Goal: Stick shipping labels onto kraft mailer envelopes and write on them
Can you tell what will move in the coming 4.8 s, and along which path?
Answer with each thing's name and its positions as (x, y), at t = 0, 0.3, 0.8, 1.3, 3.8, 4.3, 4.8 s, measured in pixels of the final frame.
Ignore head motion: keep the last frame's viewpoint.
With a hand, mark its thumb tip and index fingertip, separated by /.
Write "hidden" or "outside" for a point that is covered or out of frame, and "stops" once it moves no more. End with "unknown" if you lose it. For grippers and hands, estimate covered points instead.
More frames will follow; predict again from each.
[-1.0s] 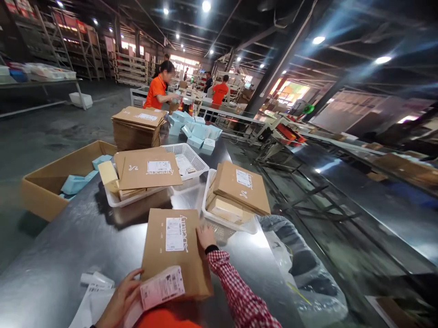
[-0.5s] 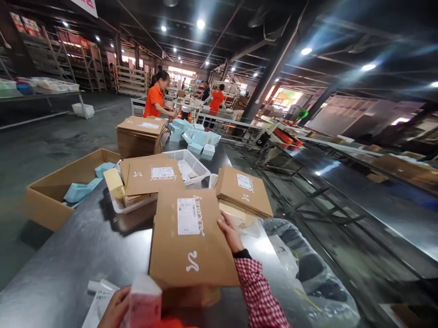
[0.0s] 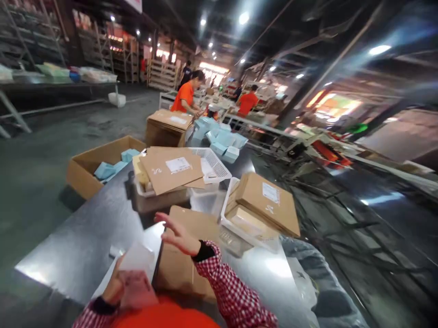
long label backing strip: (147, 280) (142, 279) (155, 282) (171, 277) (98, 302) outside outside
white shipping label: (151, 279) (148, 275) (157, 271) (195, 235) (174, 160) stops
white shipping label: hidden hidden hidden hidden hidden (100, 301) outside
right hand: (163, 234)/(162, 210) (151, 264)/(146, 250) (167, 256)/(168, 257) (199, 224)/(201, 221) (129, 276)/(132, 245) outside outside

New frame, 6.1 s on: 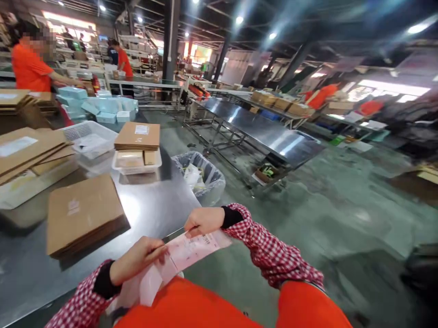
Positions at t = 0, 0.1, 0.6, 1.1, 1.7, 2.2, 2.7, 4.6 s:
kraft mailer envelope: (83, 210) (83, 210) (83, 210) (83, 210) (83, 210) (83, 210) (83, 210) (33, 163)
long label backing strip: (154, 272) (171, 258) (215, 140) (217, 160) (217, 160) (217, 160) (217, 160) hidden
white shipping label: (202, 244) (220, 236) (242, 194) (251, 188) (235, 171) (242, 171) (233, 179) (24, 143)
small piece of label backing paper: hidden hidden (257, 209) (251, 186) (235, 172) (215, 173) (213, 169) hidden
left hand: (171, 246)/(165, 264) (188, 235)/(178, 249) (208, 104)/(204, 117) (217, 149)/(214, 148) (229, 168)/(228, 172) (216, 163)/(213, 168) (222, 171)/(219, 176) (26, 180)/(5, 169)
right hand: (187, 237)/(199, 236) (207, 227)/(219, 229) (247, 185)/(239, 191) (253, 186)/(247, 188) (244, 166)/(240, 167) (250, 170)/(249, 173) (237, 178)/(234, 180) unknown

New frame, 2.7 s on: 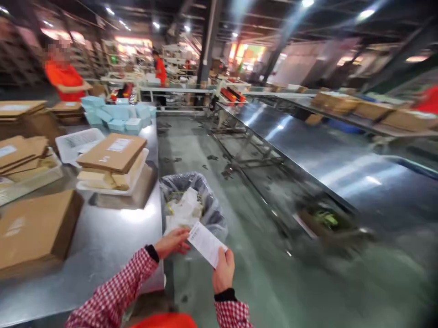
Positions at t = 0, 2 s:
kraft mailer envelope: (33, 228) (11, 163)
white shipping label: (207, 244) (2, 153)
left hand: (188, 227)/(187, 231) outside

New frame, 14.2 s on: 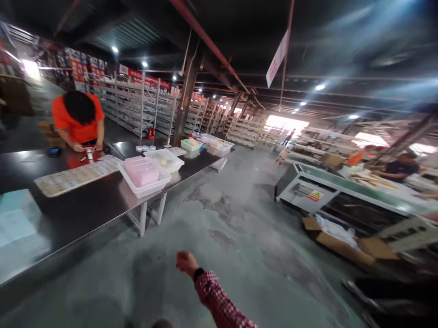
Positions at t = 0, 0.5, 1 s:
white plastic basket of pink boxes: (143, 176) (153, 166) (148, 170)

